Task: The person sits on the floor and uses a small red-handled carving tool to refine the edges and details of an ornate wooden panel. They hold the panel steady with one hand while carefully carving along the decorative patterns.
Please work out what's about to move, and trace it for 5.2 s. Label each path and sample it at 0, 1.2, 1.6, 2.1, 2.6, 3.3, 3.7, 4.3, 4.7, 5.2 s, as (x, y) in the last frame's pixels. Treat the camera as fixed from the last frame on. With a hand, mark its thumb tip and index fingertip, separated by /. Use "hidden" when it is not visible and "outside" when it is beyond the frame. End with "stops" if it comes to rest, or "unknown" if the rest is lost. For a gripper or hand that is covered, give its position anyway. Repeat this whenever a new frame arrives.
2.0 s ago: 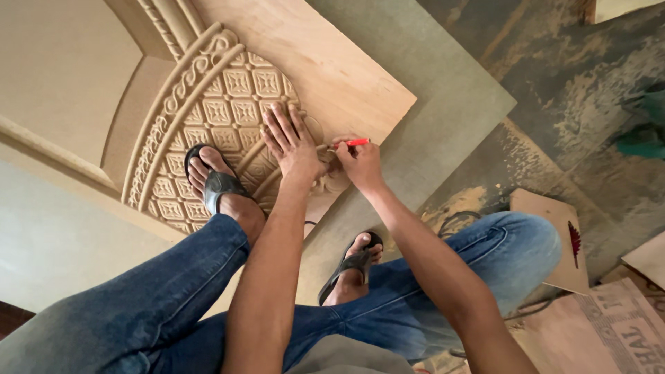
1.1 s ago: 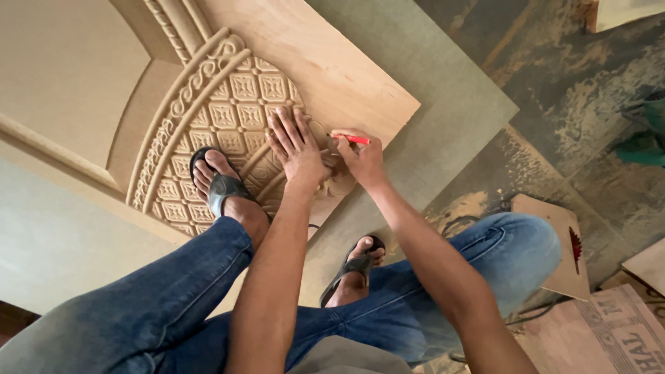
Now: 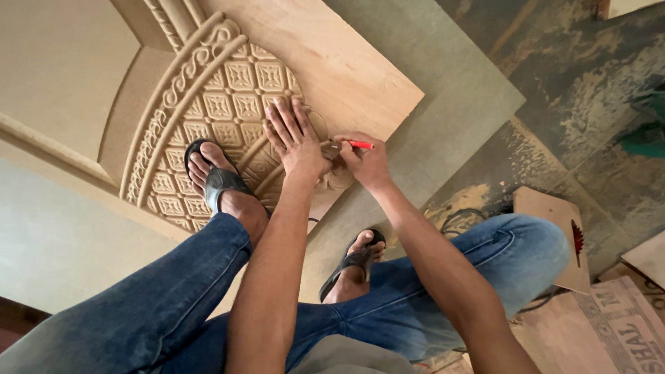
red pencil-like tool: (355, 144) (363, 137) (365, 143) (361, 147) (367, 148) (361, 159) (385, 150) (367, 85) (404, 71) (428, 183)
left hand: (342, 147)/(289, 100) (332, 151)/(290, 101) (339, 171)/(297, 116) (333, 157)/(296, 111) (335, 159)/(297, 114) (333, 149)/(296, 106) (345, 156)/(299, 108) (351, 169)/(310, 107) (348, 170)/(346, 103) (346, 165)/(308, 120)
right hand: (344, 144)/(338, 138) (351, 137)/(347, 132) (356, 147)/(346, 141) (351, 152)/(341, 144) (357, 154)/(347, 146) (352, 160)/(342, 148) (372, 149)/(367, 140) (353, 66)/(346, 45) (400, 62)/(402, 43) (412, 183)/(414, 169)

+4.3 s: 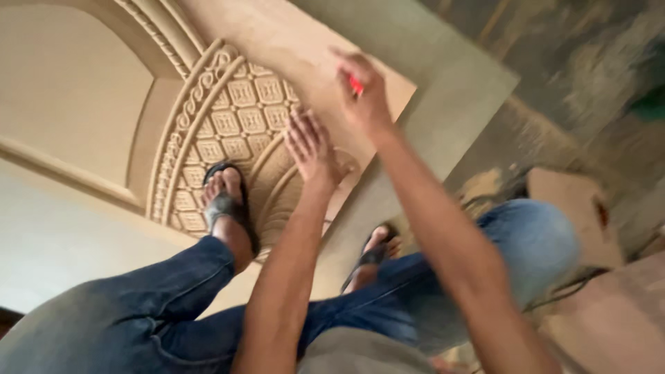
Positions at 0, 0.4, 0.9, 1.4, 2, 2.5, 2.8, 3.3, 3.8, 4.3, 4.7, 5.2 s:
red pencil-like tool: (354, 82) (388, 64) (426, 168) (392, 159) (387, 173) (384, 176) (386, 188) (383, 194) (380, 198) (380, 198) (372, 209) (374, 204)
left hand: (354, 167)/(307, 112) (352, 168)/(341, 105) (349, 164)/(307, 125) stops
right hand: (339, 67)/(330, 48) (383, 56)/(382, 38) (411, 169)/(411, 156) (384, 160)/(375, 149) (377, 173)/(370, 160) (374, 174)/(368, 160) (377, 186)/(374, 171) (376, 188)/(375, 175) (373, 190)/(373, 178) (373, 190)/(372, 178) (365, 200)/(364, 190) (369, 195)/(369, 188)

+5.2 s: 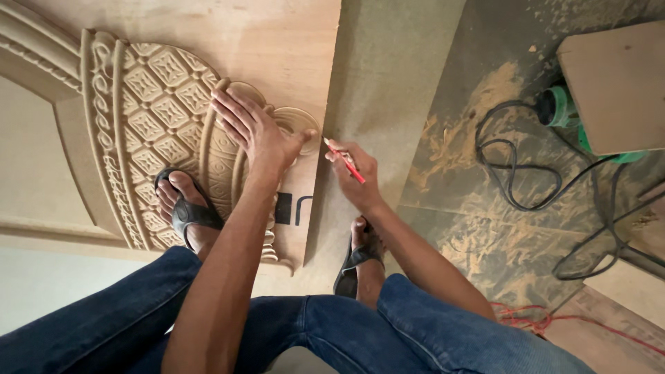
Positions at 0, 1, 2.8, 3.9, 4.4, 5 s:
red pencil-like tool: (346, 162) (345, 167) hidden (337, 172) (343, 168) (341, 168)
left hand: (314, 131)/(227, 92) (311, 133)/(226, 91) (260, 148)/(283, 133) (280, 168)/(307, 150) stops

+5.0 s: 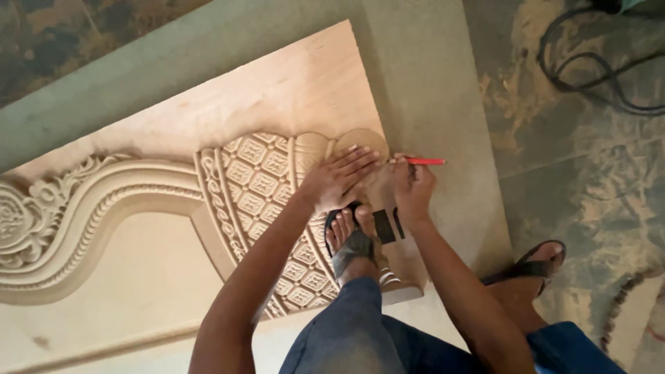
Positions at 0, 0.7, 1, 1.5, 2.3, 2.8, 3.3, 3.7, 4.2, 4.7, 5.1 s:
red pencil-like tool: (419, 161) (418, 158) (418, 160) (415, 159) (418, 152) (419, 154) (419, 145) (413, 132) (410, 125) (413, 171) (403, 187)
left hand: (365, 184)/(380, 159) (374, 124)/(390, 86) (373, 119)/(383, 80) (372, 113)/(377, 77) (367, 124)/(362, 82) (369, 122)/(362, 81) (367, 124)/(359, 82) (369, 124)/(359, 83) (375, 123)/(359, 80) (368, 121)/(362, 81) (369, 118)/(367, 79)
right hand: (402, 158)/(398, 157) (401, 158)/(397, 156) (402, 158)/(398, 155) (402, 155)/(398, 153) (403, 149)/(399, 150) (404, 150)/(399, 149) (404, 145)/(398, 145) (399, 133)/(394, 132) (395, 129)/(391, 130) (398, 158)/(398, 154) (390, 169)/(393, 170)

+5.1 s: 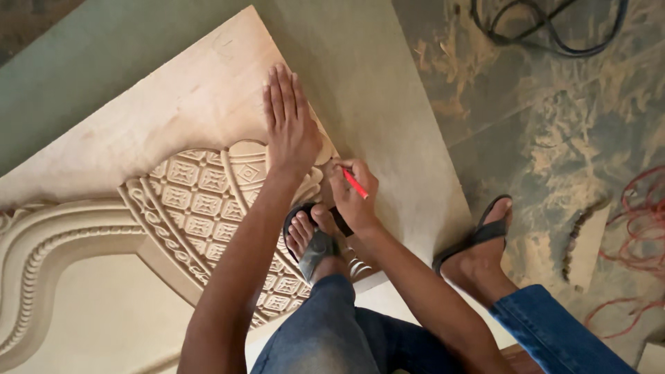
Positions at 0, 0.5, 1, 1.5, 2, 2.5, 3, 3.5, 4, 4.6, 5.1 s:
red pencil-like tool: (353, 182) (364, 173) (355, 187) (356, 188) (359, 184) (372, 173) (363, 182) (361, 183) (376, 144) (366, 177) (364, 182)
left hand: (303, 113)/(290, 73) (315, 131)/(322, 93) (313, 176)/(318, 145) (316, 179)/(319, 142) (313, 174)/(318, 142) (313, 180)/(318, 143) (318, 168)/(319, 141) stops
right hand: (336, 166)/(340, 165) (349, 168)/(349, 162) (346, 187)/(332, 178) (348, 184)/(329, 179) (349, 182)/(328, 177) (367, 172)/(340, 169) (353, 183)/(330, 178) (351, 181)/(328, 177) (366, 144)/(344, 144) (360, 177)/(337, 175) (354, 181)/(330, 176)

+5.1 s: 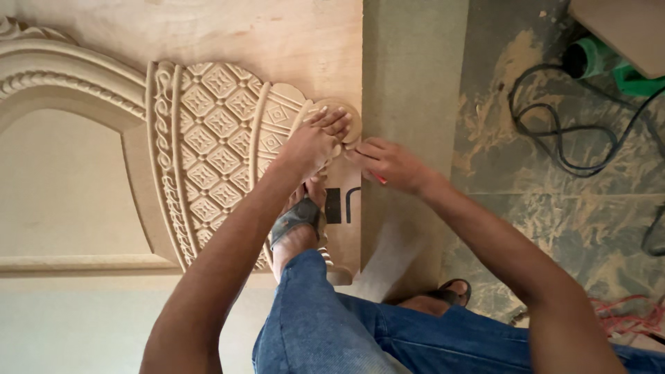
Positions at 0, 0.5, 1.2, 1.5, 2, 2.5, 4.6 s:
red pencil-like tool: (374, 173) (368, 173) (395, 158) (377, 170) (369, 174) (406, 138) hidden
right hand: (365, 170)/(349, 153) (359, 169)/(344, 152) (388, 156)/(371, 142) (370, 168)/(355, 153) (360, 171)/(344, 152) (400, 135)/(386, 118) unknown

